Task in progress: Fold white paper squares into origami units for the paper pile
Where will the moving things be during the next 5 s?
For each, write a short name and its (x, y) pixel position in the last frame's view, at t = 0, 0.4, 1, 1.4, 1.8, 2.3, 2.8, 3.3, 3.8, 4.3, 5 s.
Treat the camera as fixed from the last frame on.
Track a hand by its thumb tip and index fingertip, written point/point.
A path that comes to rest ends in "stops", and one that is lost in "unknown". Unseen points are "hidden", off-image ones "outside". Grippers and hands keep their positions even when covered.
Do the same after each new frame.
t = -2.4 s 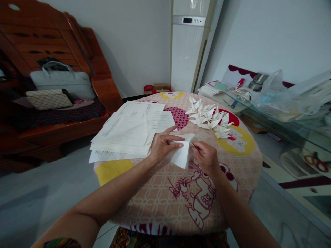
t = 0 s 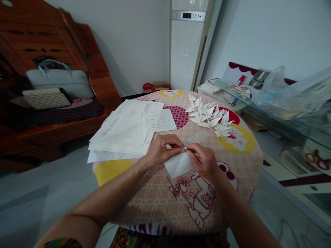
white folded paper square: (179, 163) (181, 161) (181, 160) (180, 161) (184, 162) (182, 159) (183, 156) stops
left hand: (187, 150)/(184, 150) (186, 150)/(186, 152) (185, 150)/(187, 150) (183, 152)/(185, 153) (189, 154)/(185, 152) (180, 150)/(180, 148) (179, 150)/(185, 149) (180, 168)/(187, 157) (179, 167)/(186, 162) (180, 164)/(185, 162) (179, 166)/(185, 164)
right hand: (189, 152)/(185, 152) (190, 153)/(187, 154) (192, 153)/(188, 152) (190, 154)/(186, 155) (191, 150)/(190, 153) (188, 154)/(188, 153) (190, 151)/(187, 149) (192, 155)/(191, 155) (194, 164)/(190, 162) (191, 163)/(188, 165) (191, 165)/(187, 166)

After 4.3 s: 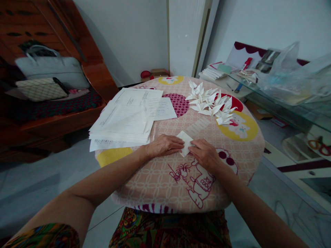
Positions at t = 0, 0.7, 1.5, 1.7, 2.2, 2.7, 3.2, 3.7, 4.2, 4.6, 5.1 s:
left hand: (180, 151)/(185, 149) (179, 153)/(185, 152) (178, 151)/(184, 151) (176, 152)/(183, 151) (176, 158)/(186, 154) (176, 157)/(186, 154) (176, 157)/(187, 154) (174, 157)/(184, 153) (172, 157)/(182, 152) (170, 157)/(183, 157) (169, 152)/(174, 151)
right hand: (191, 150)/(188, 152) (191, 152)/(188, 153) (187, 151)/(187, 153) (189, 154)/(186, 153) (186, 155)/(182, 145) (183, 153)/(179, 142) (181, 146)/(178, 136) (183, 151)/(181, 138) (193, 161)/(191, 148) (192, 138)/(186, 132) (189, 133)/(191, 133)

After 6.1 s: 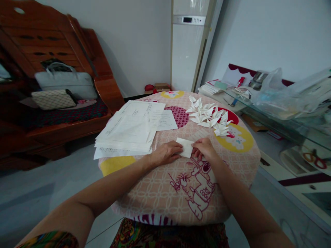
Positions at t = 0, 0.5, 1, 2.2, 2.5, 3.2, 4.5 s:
left hand: (180, 157)/(183, 152) (180, 156)/(183, 154) (180, 156)/(183, 153) (181, 154)/(180, 155) (178, 153)/(179, 155) (175, 151)/(174, 153) (172, 153)/(172, 153)
right hand: (192, 145)/(192, 147) (194, 147)/(194, 147) (192, 157)/(185, 150) (190, 153)/(188, 155) (190, 152)/(189, 156) (189, 149)/(190, 152) (190, 149)/(190, 151)

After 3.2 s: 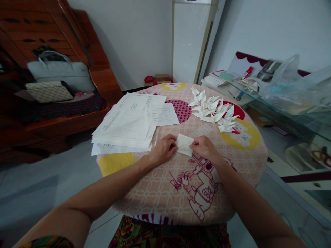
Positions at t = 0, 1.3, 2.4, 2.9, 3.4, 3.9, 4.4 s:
left hand: (176, 148)/(175, 149) (173, 149)/(173, 150) (175, 149)/(184, 151) (175, 153)/(187, 152) (167, 152)/(176, 153) (181, 157)/(188, 154) (181, 157)/(188, 154)

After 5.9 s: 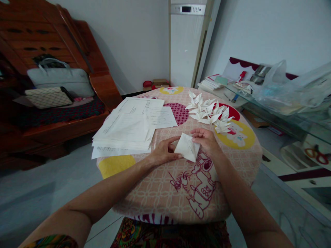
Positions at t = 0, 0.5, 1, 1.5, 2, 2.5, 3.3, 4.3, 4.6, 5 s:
white folded paper square: (187, 147) (187, 157) stops
left hand: (182, 156)/(181, 137) (178, 152)/(184, 150) (179, 157)/(185, 157) (179, 164)/(185, 157) (180, 167)/(185, 158) (181, 160)/(182, 159) (179, 157)/(178, 158) (178, 156)/(177, 159) (178, 157)/(177, 158) (180, 157)/(188, 155)
right hand: (193, 140)/(191, 133) (186, 147)/(181, 145) (190, 160)/(186, 161) (186, 166)/(185, 165) (187, 163)/(186, 164) (187, 159)/(186, 163) (190, 159)/(185, 155) (191, 160)/(185, 160) stops

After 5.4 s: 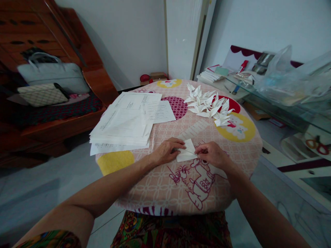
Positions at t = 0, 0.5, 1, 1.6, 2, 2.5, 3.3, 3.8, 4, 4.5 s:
left hand: (179, 152)/(187, 149) (179, 151)/(186, 149) (178, 152)/(186, 148) (177, 152)/(184, 146) (178, 152)/(185, 151) (179, 155)/(188, 156) stops
right hand: (199, 155)/(195, 155) (197, 156)/(196, 159) (196, 156)/(195, 158) (193, 155)/(194, 157) (194, 156)/(194, 158) (196, 156)/(198, 159) (199, 157)/(198, 159) (199, 157)/(196, 160) (195, 155)/(196, 161) (203, 158)/(202, 159)

